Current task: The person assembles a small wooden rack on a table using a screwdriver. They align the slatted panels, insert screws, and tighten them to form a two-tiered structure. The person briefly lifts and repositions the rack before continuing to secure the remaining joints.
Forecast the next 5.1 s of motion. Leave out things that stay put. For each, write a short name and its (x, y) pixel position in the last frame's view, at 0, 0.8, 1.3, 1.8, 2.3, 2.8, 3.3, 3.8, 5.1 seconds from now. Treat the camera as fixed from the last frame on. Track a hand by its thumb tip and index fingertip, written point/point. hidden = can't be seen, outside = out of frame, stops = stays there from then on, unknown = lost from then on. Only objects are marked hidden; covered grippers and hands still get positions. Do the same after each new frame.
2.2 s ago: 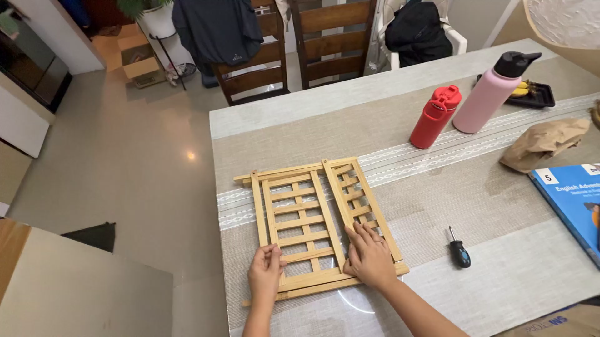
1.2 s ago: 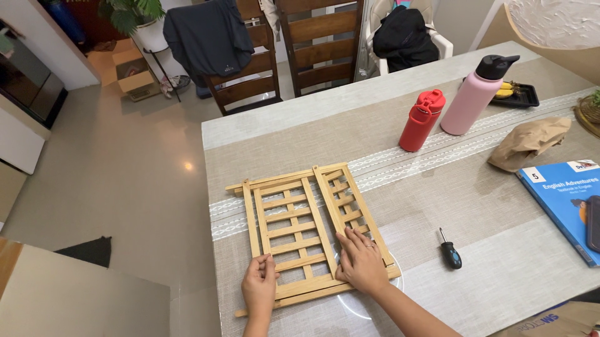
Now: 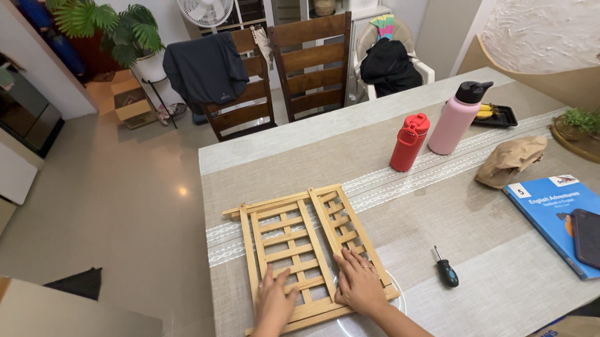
wooden slatted folding rack: (309, 255) (309, 255) (309, 255) (309, 255) (309, 255) (309, 255) (316, 261) (318, 261) (337, 243)
black and blue screwdriver: (446, 271) (446, 271) (446, 271) (439, 267) (389, 243) (374, 263) (395, 279) (393, 298) (412, 255)
left hand: (297, 290)/(287, 272) (397, 321)/(387, 279) (342, 286)/(322, 251) (276, 299)/(251, 285) (266, 302)/(247, 291) (265, 302)/(245, 291) (273, 301)/(277, 307) (293, 311)/(301, 315) (278, 263)/(271, 266)
right hand: (343, 278)/(338, 255) (368, 259)/(360, 242) (442, 260)/(446, 238) (428, 248)/(438, 243) (384, 240)/(382, 234) (369, 262)/(368, 250) (403, 267)/(397, 261) (408, 286)/(400, 292) (408, 249)/(414, 246)

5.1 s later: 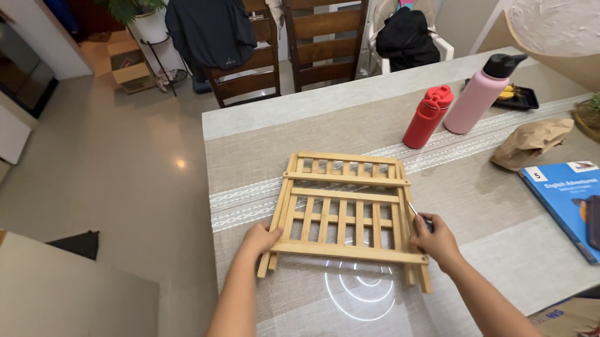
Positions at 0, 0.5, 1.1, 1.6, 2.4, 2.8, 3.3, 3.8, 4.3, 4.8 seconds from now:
wooden slatted folding rack: (344, 211) (336, 208) (332, 210) (332, 197) (333, 191) (329, 194) (331, 212) (331, 196) (347, 171) (340, 148)
black and blue screwdriver: (424, 221) (410, 199) (418, 178) (436, 148) (447, 218) (456, 230) stops
left hand: (283, 228)/(275, 231) (272, 237)/(270, 245) (264, 221)/(269, 229) (244, 161)/(259, 177) (241, 171)/(258, 184) (256, 181)/(235, 186) (272, 205)/(286, 188) (347, 237)/(331, 222) (304, 153)/(297, 160) (222, 164)/(222, 178)
right hand: (414, 221)/(419, 219) (402, 205)/(406, 199) (413, 179)/(416, 179) (438, 127)/(414, 144) (439, 227)/(451, 210) (368, 242)/(369, 246) (352, 255)/(357, 247) (355, 232)/(358, 223) (389, 200)/(389, 197) (416, 167)/(407, 163)

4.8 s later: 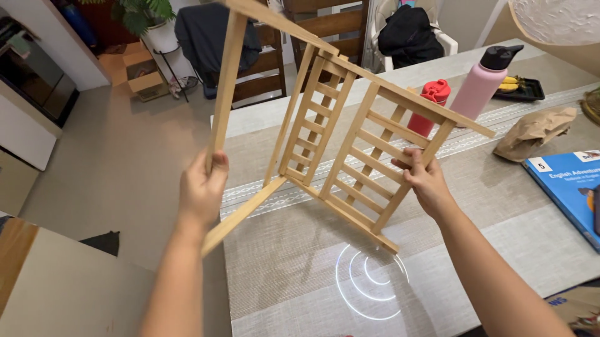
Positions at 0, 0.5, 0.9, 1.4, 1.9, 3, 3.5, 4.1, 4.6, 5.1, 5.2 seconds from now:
wooden slatted folding rack: (337, 136) (355, 146) (338, 154) (353, 164) (363, 204) (375, 223) (367, 203) (373, 202) (377, 155) (356, 176) (358, 176)
left hand: (226, 152)/(227, 167) (291, 190)/(285, 198) (345, 210)/(332, 218) (352, 211)/(350, 207) (291, 188)/(273, 178) (331, 220)/(320, 213) (328, 208)/(316, 205) (326, 209)/(314, 208) (284, 170)/(288, 156) (269, 155)/(282, 137) (272, 152)/(287, 133)
right hand: (415, 153)/(407, 150) (404, 147)/(392, 148) (384, 163)/(362, 158) (401, 166)/(398, 163) (441, 176)/(421, 180) (435, 203)/(420, 207) (430, 196)/(409, 203) (419, 197)/(404, 196) (402, 169)/(402, 159) (404, 184)/(410, 175) (404, 188)/(410, 179)

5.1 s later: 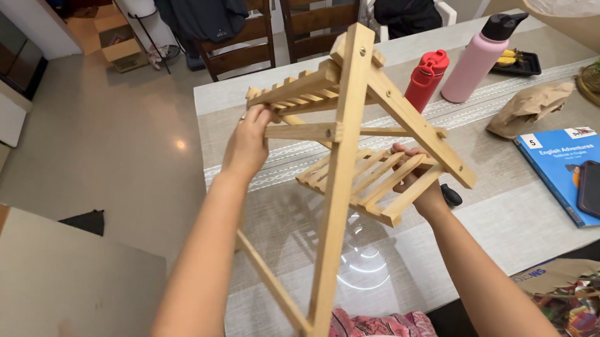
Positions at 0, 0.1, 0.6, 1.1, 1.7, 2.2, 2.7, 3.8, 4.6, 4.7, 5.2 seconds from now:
wooden slatted folding rack: (352, 154) (353, 155) (344, 158) (339, 173) (345, 175) (350, 177) (347, 172) (352, 161) (352, 164) (353, 166) (342, 165)
left hand: (260, 132)/(274, 113) (264, 129)/(280, 108) (280, 107)/(294, 79) (291, 130)/(309, 111) (300, 146)/(312, 128) (298, 146)/(306, 140) (299, 135)/(302, 131) (308, 220)/(287, 208) (306, 209)/(293, 205) (307, 209)/(294, 207) (303, 211)/(289, 211)
right hand: (400, 163)/(406, 154) (399, 168)/(406, 159) (376, 192)/(386, 176) (365, 209)/(371, 201) (347, 219)/(348, 200) (363, 239)/(355, 224) (403, 208)/(374, 214) (384, 207)/(375, 198) (413, 232)/(405, 223) (431, 221)/(424, 206) (433, 226)/(442, 161)

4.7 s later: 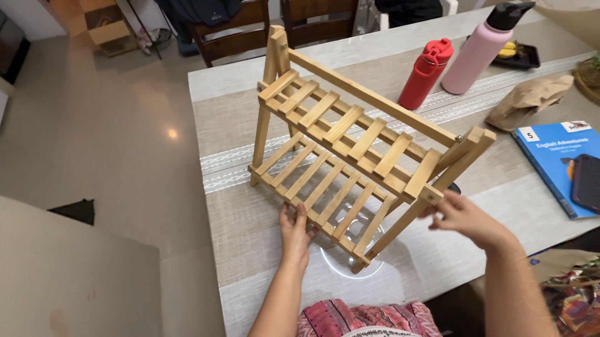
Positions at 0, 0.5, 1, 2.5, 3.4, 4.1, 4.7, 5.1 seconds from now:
wooden slatted folding rack: (349, 157) (337, 157) (340, 157) (339, 140) (337, 167) (320, 206) (323, 206) (326, 200)
black and blue screwdriver: (454, 188) (454, 188) (454, 188) (454, 188) (454, 188) (454, 188) (434, 143) (336, 130)
left hand: (301, 203)/(288, 199) (298, 205)/(283, 204) (298, 207)/(276, 204) (300, 211)/(271, 196) (313, 209)/(288, 200) (307, 203)/(271, 200) (298, 193)/(273, 190) (303, 184)/(277, 182)
right hand: (428, 213)/(421, 198) (431, 220)/(441, 153) (420, 218)/(436, 155) (398, 140)/(422, 113) (413, 141)/(408, 139) (432, 204)/(429, 196) (433, 152)/(436, 142) (341, 147)/(349, 131)

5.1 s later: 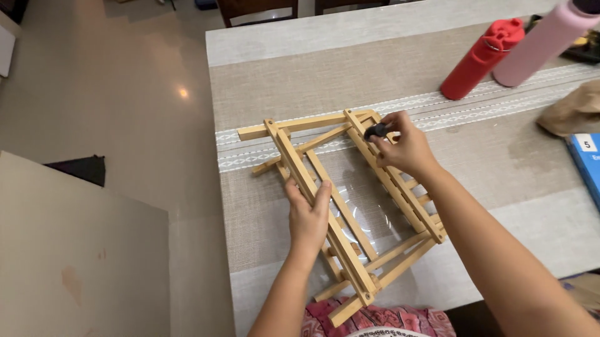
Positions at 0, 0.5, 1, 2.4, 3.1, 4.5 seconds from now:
wooden slatted folding rack: (349, 201) (348, 202) (329, 192) (366, 195) (381, 188) (381, 188)
black and blue screwdriver: (379, 131) (389, 122) (399, 113) (452, 119) (235, 118) (280, 73)
left hand: (327, 182)/(297, 174) (330, 189)/(296, 180) (293, 173)/(268, 163) (331, 172)/(313, 161) (275, 221)/(274, 213) (281, 230)/(279, 218)
right hand: (372, 142)/(383, 124) (350, 143)/(345, 139) (395, 119)/(413, 109) (453, 118)/(473, 112) (234, 126)/(232, 115) (287, 78)/(290, 55)

